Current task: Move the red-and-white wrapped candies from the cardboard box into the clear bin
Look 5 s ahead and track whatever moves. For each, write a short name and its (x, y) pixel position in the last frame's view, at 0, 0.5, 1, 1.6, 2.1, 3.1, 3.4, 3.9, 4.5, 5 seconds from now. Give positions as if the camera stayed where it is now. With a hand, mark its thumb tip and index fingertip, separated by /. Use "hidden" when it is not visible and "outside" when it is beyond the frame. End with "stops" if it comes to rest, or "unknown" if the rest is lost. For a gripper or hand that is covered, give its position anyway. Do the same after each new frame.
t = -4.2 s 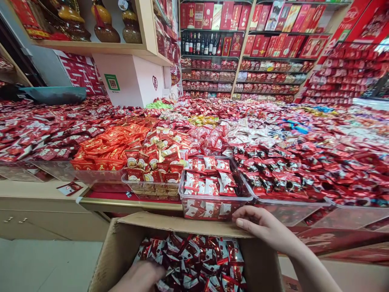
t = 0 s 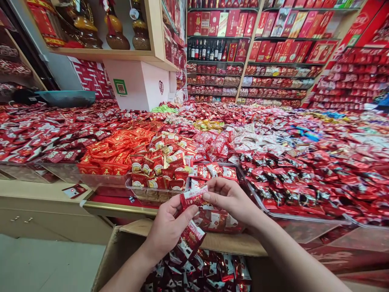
handful of red-and-white wrapped candies: (191, 223) (195, 218) (184, 213) (200, 182) (204, 187) (203, 196) (207, 196) (211, 195) (219, 195) (215, 195)
left hand: (197, 207)/(199, 199) (200, 201)/(194, 181) (188, 199)/(181, 182) (202, 171)/(202, 178) (199, 176)/(203, 176) (200, 195)/(204, 187) (204, 191)/(205, 186) (202, 201)/(202, 191) (207, 202)/(208, 191) (223, 184)/(225, 184)
right hand: (203, 195)/(207, 194) (213, 210)/(206, 215) (225, 196)/(218, 193) (220, 194)/(219, 193) (215, 199)/(220, 193) (208, 200)/(209, 189) (209, 203)/(211, 190) (210, 200)/(214, 190) (238, 192)/(232, 189) (240, 191)/(236, 193)

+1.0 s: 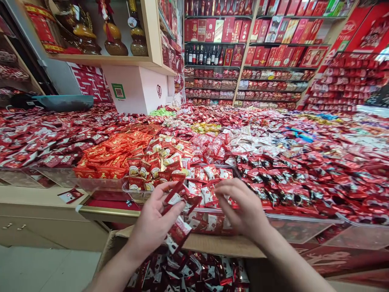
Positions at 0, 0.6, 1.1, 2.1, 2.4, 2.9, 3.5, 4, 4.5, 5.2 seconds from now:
handful of red-and-white wrapped candies: (181, 215) (196, 185) (201, 189) (200, 198) (204, 198) (208, 197) (216, 196) (212, 197) stops
left hand: (184, 201)/(178, 184) (199, 174)/(199, 180) (196, 179)/(200, 179) (198, 197)/(202, 189) (201, 193)/(202, 189) (199, 204)/(200, 194) (205, 205)/(206, 193) (220, 186)/(222, 186) (233, 178)/(233, 182) (220, 196)/(221, 190)
right hand: (221, 197)/(214, 195) (218, 196)/(216, 195) (213, 201)/(217, 195) (206, 202)/(207, 191) (206, 205)/(209, 192) (208, 202)/(211, 192) (235, 193)/(229, 191) (237, 192)/(234, 195) (243, 180)/(243, 184) (236, 201)/(238, 200)

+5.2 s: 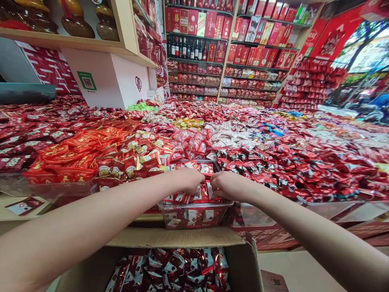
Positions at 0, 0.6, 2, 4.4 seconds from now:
left hand: (198, 192)/(201, 187) (204, 172)/(208, 161) (180, 190)/(175, 165) outside
right hand: (214, 196)/(216, 195) (209, 187)/(211, 184) (191, 219)/(187, 205) (202, 231)/(199, 238)

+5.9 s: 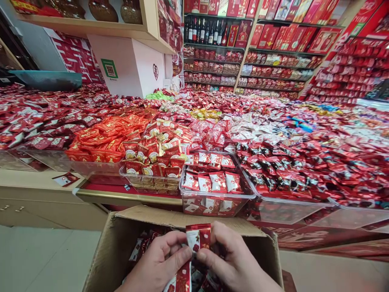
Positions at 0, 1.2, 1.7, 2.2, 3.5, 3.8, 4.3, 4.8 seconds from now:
red-and-white wrapped candy: (199, 238) (257, 256) (249, 261) (244, 253) (199, 181) (198, 181) (198, 183) (203, 186)
red-and-white wrapped candy: hidden (246, 230) (238, 237) (232, 228) (169, 179) (170, 180) (171, 180) (174, 175)
left hand: (195, 249)/(201, 242) (237, 203)/(218, 208) (229, 201)/(205, 205) (227, 236)/(239, 219) (170, 184)/(172, 180) (171, 185)/(172, 181) (172, 186)/(172, 181) (176, 183)/(177, 172)
right hand: (199, 252)/(203, 252) (257, 254)/(248, 236) (250, 260)/(238, 243) (245, 248)/(236, 239) (200, 190)/(203, 193) (199, 190)/(200, 192) (199, 193)/(197, 196) (209, 178)/(203, 168)

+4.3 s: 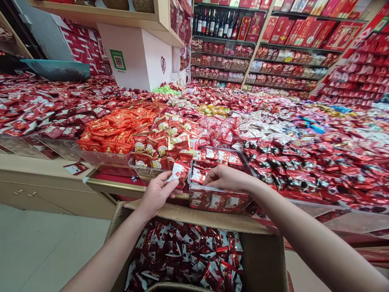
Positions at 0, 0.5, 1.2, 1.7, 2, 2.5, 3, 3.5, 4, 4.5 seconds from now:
red-and-white wrapped candy: (179, 174) (183, 169) (254, 164) (253, 171) (245, 174) (230, 176) (226, 174) (230, 176) (230, 176) hidden
left hand: (180, 179)/(179, 175) (185, 176)/(186, 166) (245, 190)/(224, 200) (253, 193)/(229, 197) (251, 191)/(224, 197) (239, 195)/(224, 198) (238, 190)/(224, 192) (218, 182)/(218, 180) (221, 186)/(219, 184) (232, 172)/(230, 173)
right hand: (206, 188)/(204, 191) (219, 173)/(212, 163) (253, 168)/(249, 168) (253, 173)/(249, 174) (246, 176)/(249, 180) (232, 180)/(229, 182) (228, 185)/(222, 189) (242, 180)/(238, 175) (245, 185)/(240, 176) (251, 171)/(245, 170)

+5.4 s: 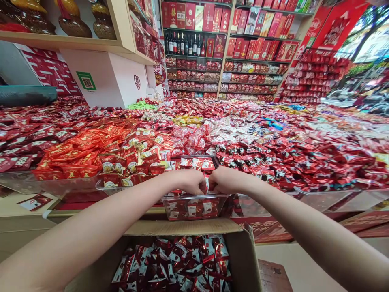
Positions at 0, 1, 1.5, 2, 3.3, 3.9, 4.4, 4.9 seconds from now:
left hand: (201, 196)/(202, 199) (203, 202)/(198, 197) (196, 187)/(192, 187) (152, 230)/(156, 235) (121, 236)/(126, 233) outside outside outside
right hand: (220, 189)/(214, 193) (213, 191)/(207, 190) (217, 186)/(213, 188) (201, 178)/(199, 182) (190, 196)/(186, 200) (200, 193)/(197, 197) (201, 191)/(197, 195) (196, 192)/(195, 193)

